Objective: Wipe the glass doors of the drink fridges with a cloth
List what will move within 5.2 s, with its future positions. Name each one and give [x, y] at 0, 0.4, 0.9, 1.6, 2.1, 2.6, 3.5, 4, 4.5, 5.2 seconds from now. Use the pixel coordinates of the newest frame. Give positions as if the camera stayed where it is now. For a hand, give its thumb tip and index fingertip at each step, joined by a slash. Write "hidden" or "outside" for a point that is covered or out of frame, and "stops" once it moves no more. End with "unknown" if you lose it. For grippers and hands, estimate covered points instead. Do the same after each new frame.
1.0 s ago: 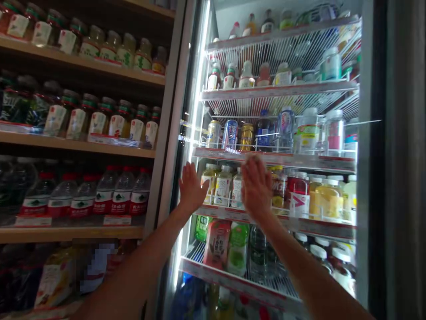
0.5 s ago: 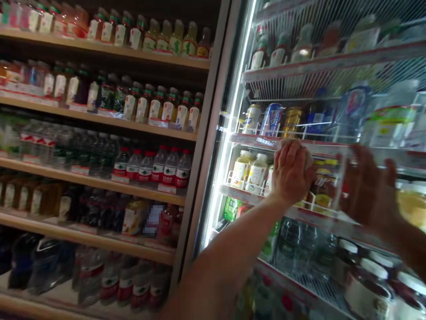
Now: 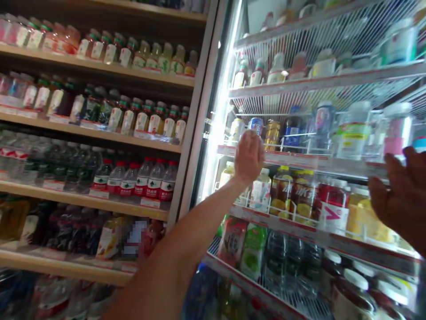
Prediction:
small white cloth: [252, 138] [226, 128] [232, 124] [301, 118] [306, 111] [264, 98] [225, 102] [223, 103] [230, 112] [292, 111]
left hand: [256, 149]/[254, 136] [236, 136]/[236, 126] [240, 136]/[240, 126] [295, 129]/[302, 119] [297, 121]/[305, 110] [270, 109]/[273, 103] [236, 109]/[235, 101] [239, 111]/[239, 103] [240, 121]/[240, 112] [295, 128]/[299, 115]

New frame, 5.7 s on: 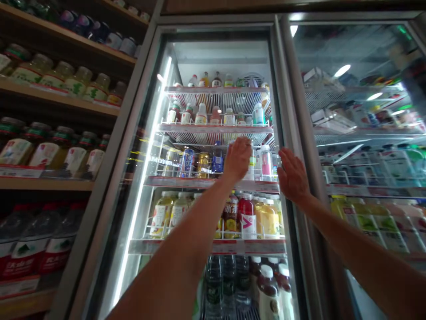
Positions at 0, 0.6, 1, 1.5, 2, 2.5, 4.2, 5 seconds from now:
small white cloth: [244, 145] [233, 149] [227, 151] [197, 161] [146, 163] [139, 170] [155, 204] [153, 219]
left hand: [246, 154]/[249, 146] [276, 181]/[286, 175] [232, 165]/[235, 155] [200, 171]/[202, 161] [159, 168]/[159, 160] [153, 174]/[152, 165] [151, 219]/[152, 205] [156, 233]/[159, 218]
right hand: [281, 167]/[282, 148] [287, 167]/[289, 148] [268, 172]/[270, 154] [254, 174]/[256, 159] [241, 175]/[243, 160] [241, 175]/[243, 160] [244, 176]/[246, 161] [255, 211]/[257, 194]

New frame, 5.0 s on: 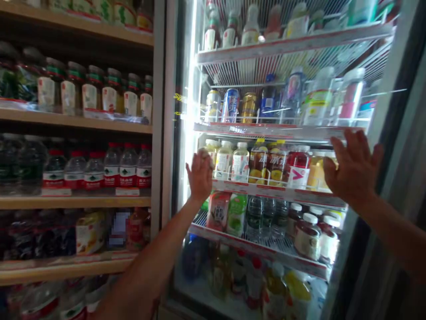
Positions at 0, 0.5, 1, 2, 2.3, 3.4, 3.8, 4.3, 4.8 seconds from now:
small white cloth: [204, 158] [234, 159] [232, 182] [217, 202] [207, 198] [237, 202] [223, 179] [225, 164] [236, 152]
left hand: [209, 170]/[209, 158] [236, 176]/[240, 164] [229, 195]/[234, 185] [215, 217]/[222, 208] [205, 210]/[205, 197] [240, 220]/[245, 207] [238, 196]/[236, 181] [231, 179]/[233, 165] [242, 168]/[246, 154]
right hand: [325, 158]/[332, 138] [319, 169]/[328, 147] [281, 187]/[287, 166] [262, 210]/[258, 192] [252, 220]/[245, 203] [299, 229]/[301, 210] [329, 234]/[334, 215] [322, 215]/[328, 195] [319, 203]/[321, 183]

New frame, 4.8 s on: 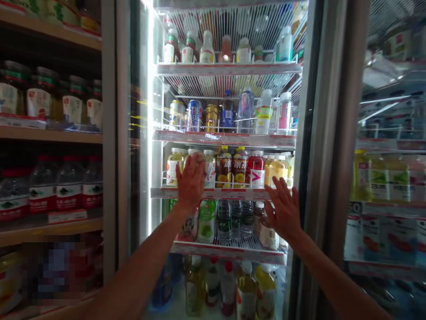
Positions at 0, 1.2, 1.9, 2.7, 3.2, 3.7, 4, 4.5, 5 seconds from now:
small white cloth: [197, 161] [196, 119] [276, 136] [248, 160] [245, 161] [224, 147] [234, 158] [215, 174] [203, 168]
left hand: [204, 176]/[206, 163] [211, 133]/[209, 120] [274, 153]/[285, 143] [243, 174]/[253, 165] [238, 178]/[250, 169] [221, 161]/[230, 152] [224, 169]/[234, 162] [205, 181]/[215, 176] [194, 176]/[204, 169]
right hand: [267, 201]/[266, 184] [291, 180]/[298, 160] [314, 175]/[328, 153] [290, 175]/[293, 156] [291, 176]/[294, 157] [272, 173]/[271, 155] [258, 164]/[256, 147] [246, 168]/[242, 154] [244, 170]/[239, 155]

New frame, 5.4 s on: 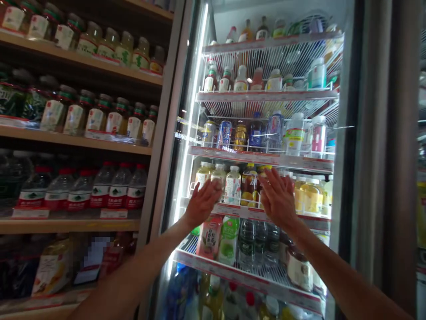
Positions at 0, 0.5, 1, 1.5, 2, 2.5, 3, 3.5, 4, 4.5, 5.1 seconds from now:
small white cloth: [216, 186] [192, 200] [196, 229] [185, 239] [231, 260] [249, 239] [267, 222] [304, 226] [303, 232] [302, 238] [281, 253]
left hand: [211, 199]/[219, 191] [192, 216]/[200, 206] [191, 241]/[200, 232] [187, 249]/[191, 235] [223, 266]/[234, 257] [240, 248]/[254, 241] [265, 241]/[277, 231] [301, 253]/[316, 242] [323, 278]/[341, 270] [294, 257]/[310, 251] [271, 261]/[287, 258]
right hand: [262, 192]/[258, 175] [252, 201]/[245, 186] [254, 207]/[248, 194] [259, 213]/[254, 198] [263, 217]/[258, 204] [285, 231]/[278, 215] [320, 259]/[313, 237] [351, 280]/[338, 252] [362, 282]/[360, 256] [350, 271]/[348, 246] [317, 251]/[312, 230]

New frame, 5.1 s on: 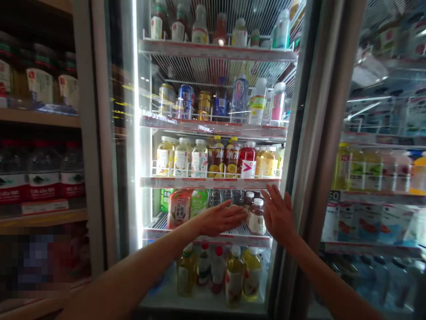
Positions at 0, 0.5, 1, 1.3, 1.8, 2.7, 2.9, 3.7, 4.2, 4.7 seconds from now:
small white cloth: [239, 212] [214, 181] [165, 160] [182, 178] [182, 170] [206, 162] [197, 153] [183, 133] [182, 130] [157, 106]
left hand: [230, 220]/[243, 216] [209, 194]/[219, 187] [175, 177]/[177, 164] [178, 187]/[183, 176] [178, 181]/[184, 169] [198, 172]/[206, 163] [194, 166]/[201, 156] [182, 145]/[186, 135] [180, 142]/[185, 131] [166, 119]/[165, 108]
right hand: [266, 205]/[262, 189] [256, 199]/[253, 182] [244, 195]/[240, 178] [235, 193]/[230, 176] [235, 190]/[231, 173] [240, 181]/[237, 164] [236, 178]/[231, 162] [235, 178]/[231, 161] [234, 176]/[230, 159] [234, 164]/[230, 146]

